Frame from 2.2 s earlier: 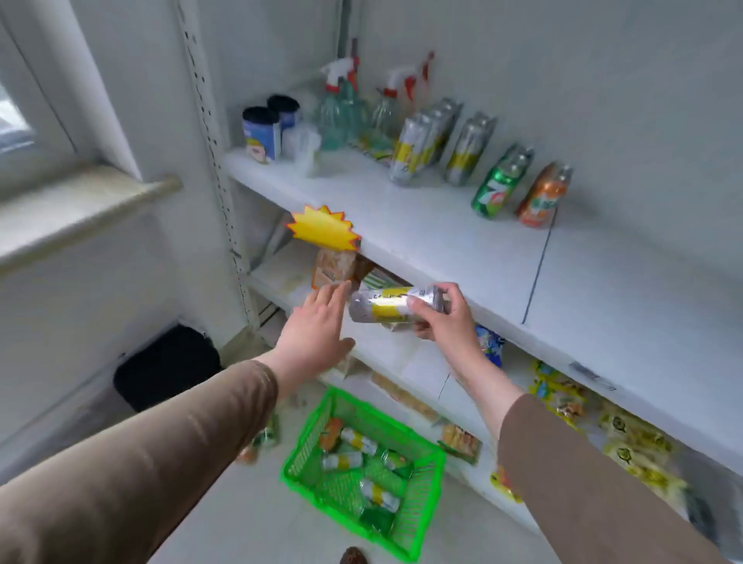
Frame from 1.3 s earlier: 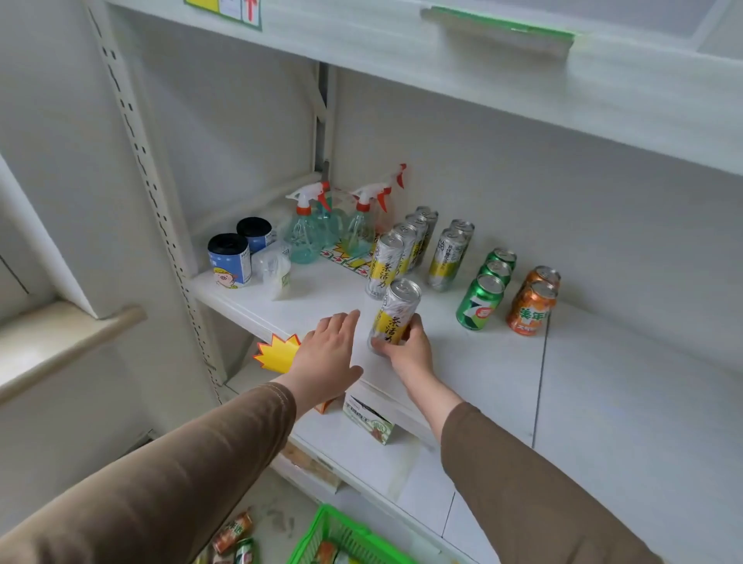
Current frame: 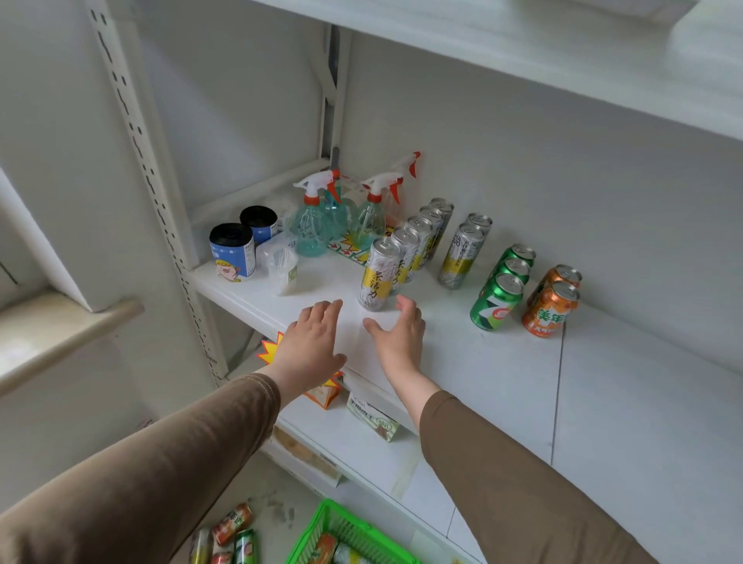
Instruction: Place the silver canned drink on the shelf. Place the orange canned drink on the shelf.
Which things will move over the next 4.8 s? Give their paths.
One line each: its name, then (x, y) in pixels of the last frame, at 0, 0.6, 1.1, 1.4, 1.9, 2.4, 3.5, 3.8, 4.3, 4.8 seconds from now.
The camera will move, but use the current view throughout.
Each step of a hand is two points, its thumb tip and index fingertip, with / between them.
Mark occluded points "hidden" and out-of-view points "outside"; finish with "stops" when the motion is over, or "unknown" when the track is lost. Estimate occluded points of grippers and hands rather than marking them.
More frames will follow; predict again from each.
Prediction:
orange soda can: (324, 549) (324, 549) (324, 549) (324, 549) (324, 549) outside (430, 446) (499, 394) (559, 366) (550, 359)
left hand: (346, 353)/(337, 296) (324, 499)/(318, 428) outside outside outside outside (388, 508)/(369, 413) (452, 441)/(444, 359) (497, 420)/(495, 350) (488, 417)/(491, 352)
right hand: (368, 320)/(398, 300) (345, 485)/(360, 438) outside outside outside/(318, 556) outside/(321, 552) (404, 478)/(437, 434) (477, 400)/(502, 377) (531, 364)/(573, 361) (525, 381)/(555, 367)

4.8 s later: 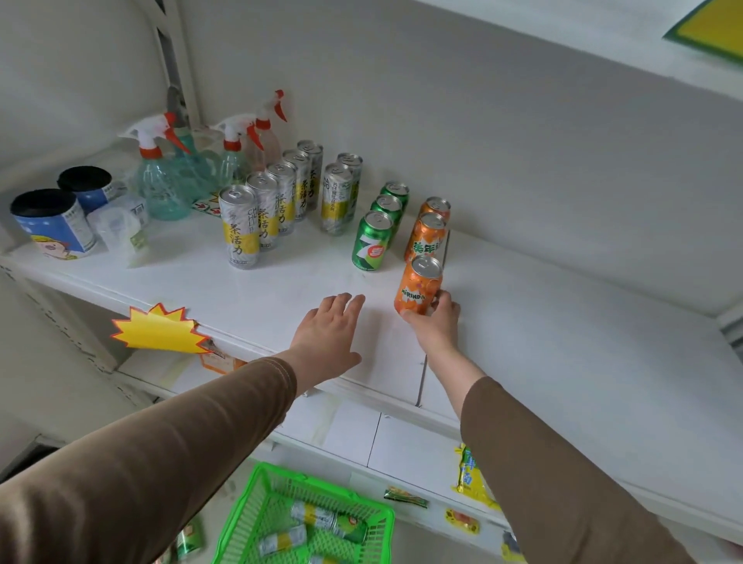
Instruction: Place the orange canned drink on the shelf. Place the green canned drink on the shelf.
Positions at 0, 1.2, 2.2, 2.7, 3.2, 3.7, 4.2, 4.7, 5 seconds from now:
orange soda can: (418, 286) (420, 256) stops
green 7-Up can: outside outside outside outside outside outside (305, 562) (253, 476) (285, 356)
left hand: (363, 350)/(360, 288) (360, 331)/(357, 274) (282, 418)/(265, 360) outside/(246, 509) outside/(276, 561) outside/(288, 558) outside/(267, 551) (237, 515)/(221, 439) (256, 403)/(238, 328)
right hand: (402, 311)/(429, 293) (401, 276)/(429, 269) (304, 410)/(321, 361) (301, 548)/(303, 497) outside/(325, 559) outside outside/(317, 546) (242, 470)/(285, 430) (263, 338)/(310, 316)

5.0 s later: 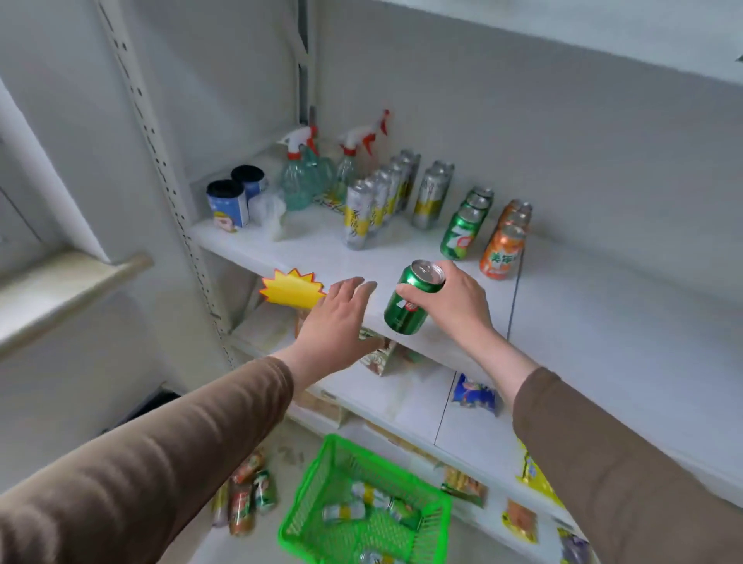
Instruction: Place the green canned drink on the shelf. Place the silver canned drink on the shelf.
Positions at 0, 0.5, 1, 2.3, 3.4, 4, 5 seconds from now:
green 7-Up can: (413, 298) (412, 255) (445, 243) (453, 248) stops
silver can with yellow band: (344, 512) (344, 512) (344, 512) (344, 512) (344, 512) (338, 506) (350, 346)
left hand: (382, 338)/(371, 280) (387, 295)/(380, 252) (394, 277)/(396, 238) (394, 313)/(384, 266) (337, 526)/(330, 485) (333, 528)/(324, 493) (338, 405)/(315, 337)
right hand: (397, 284)/(426, 276) (396, 244)/(429, 242) (425, 247)/(458, 246) (415, 301)/(443, 274) (364, 509)/(360, 478) (347, 507)/(341, 497) (337, 364)/(355, 341)

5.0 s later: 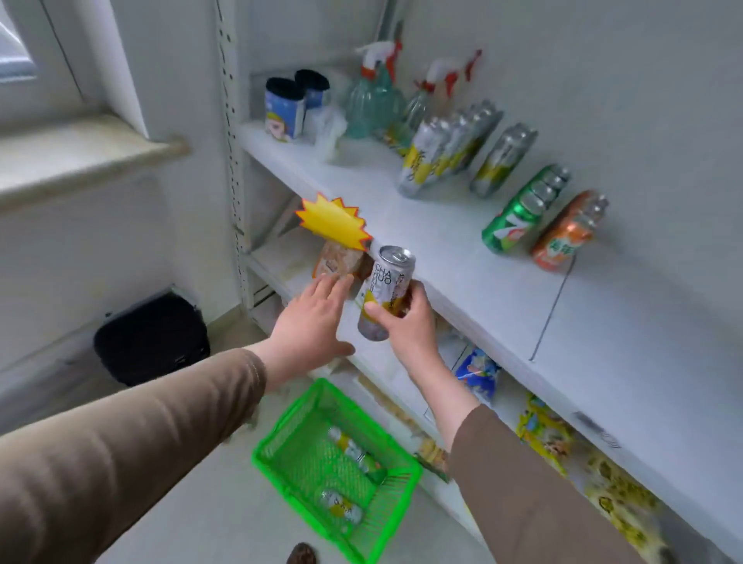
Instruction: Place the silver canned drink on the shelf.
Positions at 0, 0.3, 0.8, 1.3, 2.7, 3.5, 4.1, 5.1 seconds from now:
silver can with yellow band: (385, 292) (435, 227) (466, 184) (485, 174) stops
silver can with yellow band: (341, 506) (341, 506) (341, 506) (341, 506) (341, 506) (341, 506) (334, 501) (417, 263)
left hand: (356, 349)/(348, 273) (400, 276)/(398, 203) (432, 236)/(432, 175) (436, 229)/(443, 175) (333, 363)/(333, 298) (317, 491)/(317, 450) (319, 480)/(319, 448) (364, 311)/(365, 250)
right hand: (365, 307)/(389, 289) (412, 236)/(438, 222) (450, 190)/(476, 181) (467, 178)/(488, 181) (359, 349)/(379, 307) (346, 495)/(353, 469) (337, 513)/(342, 495) (414, 272)/(445, 243)

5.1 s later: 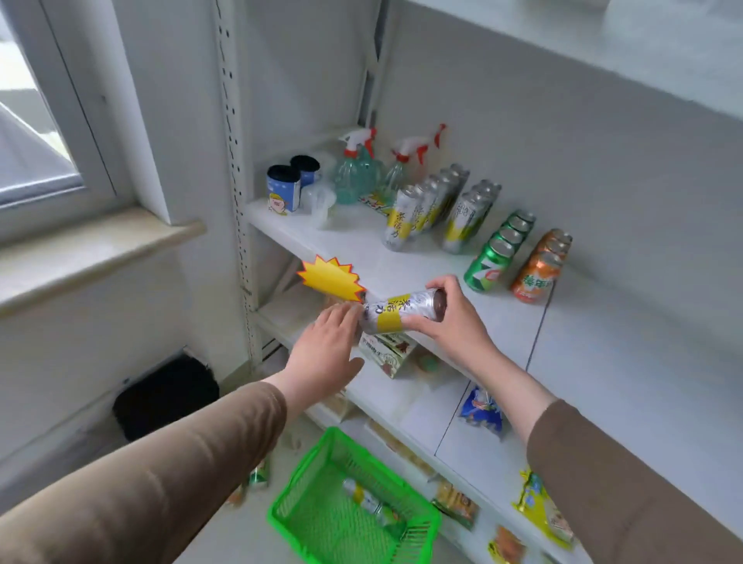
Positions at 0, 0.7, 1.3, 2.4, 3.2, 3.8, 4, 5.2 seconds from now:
silver can with yellow band: (403, 310) (434, 244) (440, 240) (449, 226) stops
silver can with yellow band: (361, 497) (361, 497) (361, 497) (361, 497) (361, 497) (361, 497) (361, 497) (373, 373)
left hand: (362, 356)/(359, 302) (407, 282)/(404, 237) (404, 277)/(405, 236) (388, 293)/(384, 251) (327, 483)/(326, 429) (338, 525)/(337, 484) (337, 518)/(336, 481) (342, 417)/(333, 363)
right hand: (401, 318)/(425, 291) (432, 242)/(450, 213) (421, 260)/(441, 255) (411, 277)/(441, 256) (353, 465)/(368, 424) (372, 514)/(378, 493) (367, 505)/(371, 486) (364, 386)/(382, 359)

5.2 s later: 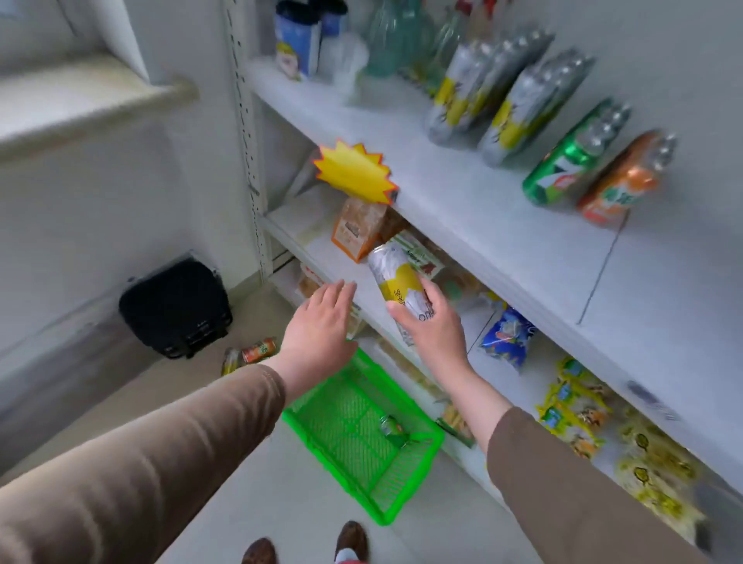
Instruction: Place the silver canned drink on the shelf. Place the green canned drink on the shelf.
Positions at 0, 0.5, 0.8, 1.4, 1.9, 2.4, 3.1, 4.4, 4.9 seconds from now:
silver can with yellow band: (402, 291) (500, 180) (509, 153) (504, 146) (499, 117) (501, 116) (503, 124) hidden hidden
green 7-Up can: (395, 431) (395, 431) (395, 431) (395, 431) (395, 431) (395, 431) (395, 431) (388, 425) (370, 431)
left hand: (359, 337)/(352, 276) (439, 220)/(443, 151) (456, 195)/(459, 124) (446, 186)/(450, 124) (441, 181)/(446, 122) (437, 182)/(438, 122) (373, 314)/(375, 250) (362, 439)/(361, 407) (353, 438)/(350, 405)
right hand: (389, 305)/(412, 277) (495, 181)/(529, 163) (503, 164)/(510, 108) (461, 181)/(500, 169) (457, 148)/(499, 144) (460, 156)/(499, 155) (399, 294)/(432, 259) (391, 439)/(398, 426) (367, 444)/(381, 432)

